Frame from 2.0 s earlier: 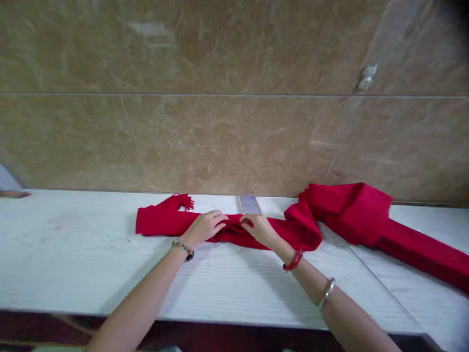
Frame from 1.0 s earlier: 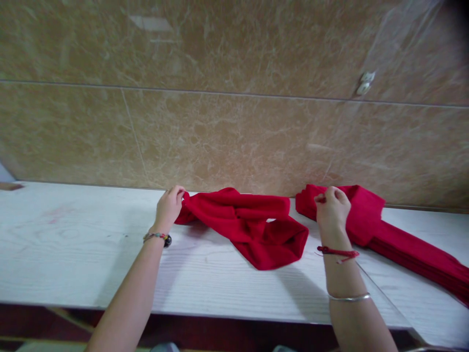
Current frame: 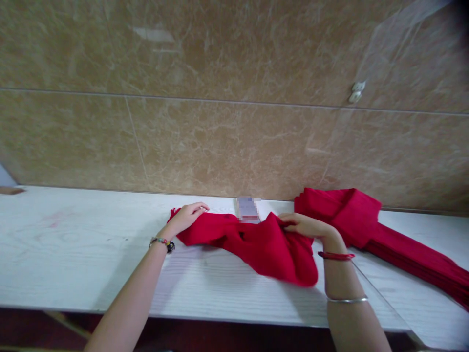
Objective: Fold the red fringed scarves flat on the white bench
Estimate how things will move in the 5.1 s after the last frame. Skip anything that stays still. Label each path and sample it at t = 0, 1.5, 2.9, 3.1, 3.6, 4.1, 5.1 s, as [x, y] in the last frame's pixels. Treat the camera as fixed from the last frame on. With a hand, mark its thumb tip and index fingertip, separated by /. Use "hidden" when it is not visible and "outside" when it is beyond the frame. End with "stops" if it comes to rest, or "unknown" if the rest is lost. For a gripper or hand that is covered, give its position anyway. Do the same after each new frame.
loose red fringed scarf: [253, 242] [269, 252] [266, 258] [261, 245] [266, 242] [256, 249] [260, 263]
left hand: [204, 208]/[209, 211] [222, 217]/[226, 212] [211, 217]/[219, 200] [227, 226]/[232, 208] [218, 211]/[224, 208] [188, 200]/[196, 198] [249, 222]/[241, 212]
right hand: [284, 221]/[278, 217] [269, 219]/[259, 211] [248, 232]/[244, 236] [259, 206]/[256, 211] [283, 192]/[280, 196] [322, 187]/[316, 197] [253, 214]/[244, 208]

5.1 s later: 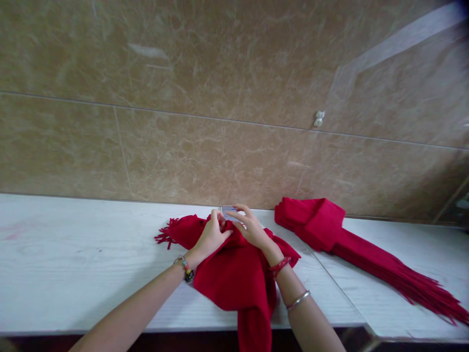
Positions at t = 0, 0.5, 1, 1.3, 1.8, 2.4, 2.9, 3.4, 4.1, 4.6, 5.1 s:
loose red fringed scarf: [238, 269] [238, 268] [238, 267] [236, 235] [224, 234] [231, 237] [239, 235] [238, 236] [239, 236] [244, 234] [245, 230]
left hand: [229, 229]/[222, 220] [221, 229]/[219, 228] [218, 223]/[220, 225] [215, 169]/[215, 173] [207, 179]/[207, 185] [222, 184]/[220, 192] [216, 188]/[221, 193] [226, 198]/[224, 204] [224, 192]/[228, 198] [228, 189]/[229, 199] [210, 186]/[217, 188]
right hand: [234, 222]/[225, 216] [244, 215]/[248, 220] [234, 224]/[239, 225] [245, 184]/[244, 186] [245, 193]/[244, 184] [231, 196]/[226, 201] [260, 184]/[253, 186] [241, 188]/[239, 192] [246, 183]/[242, 188] [240, 196]/[236, 185] [261, 177]/[257, 181]

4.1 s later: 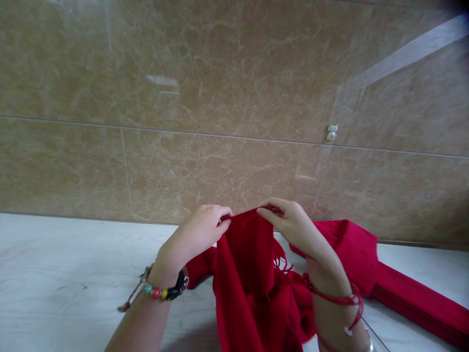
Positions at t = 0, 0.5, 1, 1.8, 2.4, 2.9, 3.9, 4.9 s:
loose red fringed scarf: [251, 284] [258, 283] [259, 274] [255, 270] [246, 279] [260, 264] [251, 304] [252, 299]
left hand: [231, 220]/[236, 227] [236, 217]/[237, 229] [214, 213]/[222, 214] [215, 212]/[224, 215] [218, 211]/[226, 214] [193, 200]/[198, 206] [234, 259]/[227, 267] [227, 257]/[220, 268]
right hand: [258, 209]/[253, 214] [250, 225]/[245, 210] [275, 201]/[269, 206] [281, 190]/[275, 194] [240, 212]/[235, 215] [315, 183]/[308, 189] [252, 259]/[248, 259] [265, 242]/[266, 240]

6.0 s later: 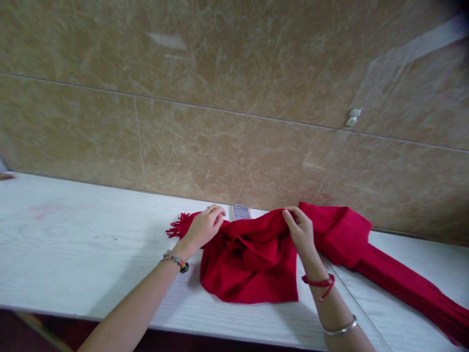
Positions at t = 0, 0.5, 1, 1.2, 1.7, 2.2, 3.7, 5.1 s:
loose red fringed scarf: [248, 254] [253, 250] [239, 141] [231, 212] [222, 235] [229, 234] [237, 230] [230, 246]
left hand: [220, 215]/[225, 217] [231, 208]/[233, 211] [206, 26]/[217, 60] [218, 167]/[220, 174] [235, 209]/[237, 211] [227, 222]/[227, 222] [222, 213]/[220, 213] [230, 218]/[232, 222]
right hand: [283, 211]/[281, 214] [275, 191]/[274, 196] [313, 34]/[295, 60] [267, 180]/[269, 184] [236, 220]/[233, 209] [245, 214]/[241, 217] [274, 205]/[270, 210] [234, 234]/[231, 219]

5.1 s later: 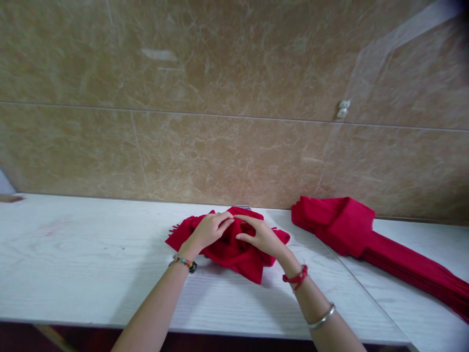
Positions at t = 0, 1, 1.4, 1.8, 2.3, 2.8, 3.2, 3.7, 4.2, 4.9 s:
loose red fringed scarf: [234, 246] [233, 249] [245, 241] [243, 244] [247, 246] [253, 233] [251, 236] [249, 228] [253, 235] [252, 240]
left hand: [232, 220]/[235, 223] [234, 223]/[235, 224] [220, 216]/[227, 213] [221, 210]/[228, 211] [222, 215]/[221, 223] [235, 172]/[238, 179] [240, 197]/[238, 200] [230, 171]/[228, 182] [238, 198]/[234, 203] [240, 199]/[242, 202]
right hand: [237, 234]/[234, 220] [240, 227]/[236, 225] [269, 209]/[273, 217] [263, 221]/[251, 212] [270, 210]/[266, 206] [271, 188]/[265, 171] [255, 189]/[250, 187] [268, 181]/[264, 177] [266, 179]/[263, 182] [253, 190]/[248, 193]

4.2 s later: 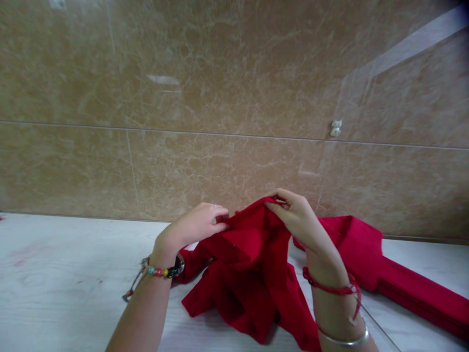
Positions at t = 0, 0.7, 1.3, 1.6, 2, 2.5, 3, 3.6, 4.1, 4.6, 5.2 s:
left hand: [232, 224]/[228, 229] [234, 225]/[236, 228] [223, 201]/[228, 206] [243, 226]/[245, 217] [230, 229]/[230, 232] [228, 206]/[227, 218] [236, 218]/[238, 223] [218, 224]/[222, 224] [215, 223]/[224, 225] [226, 213]/[230, 220] [215, 215]/[223, 216]
right hand: [262, 203]/[259, 206] [248, 215]/[243, 218] [249, 211]/[251, 215] [251, 208]/[248, 206] [261, 197]/[263, 201] [271, 204]/[266, 205] [243, 229]/[240, 223] [255, 207]/[256, 208] [265, 198]/[261, 199] [239, 223]/[232, 216] [258, 203]/[256, 204]

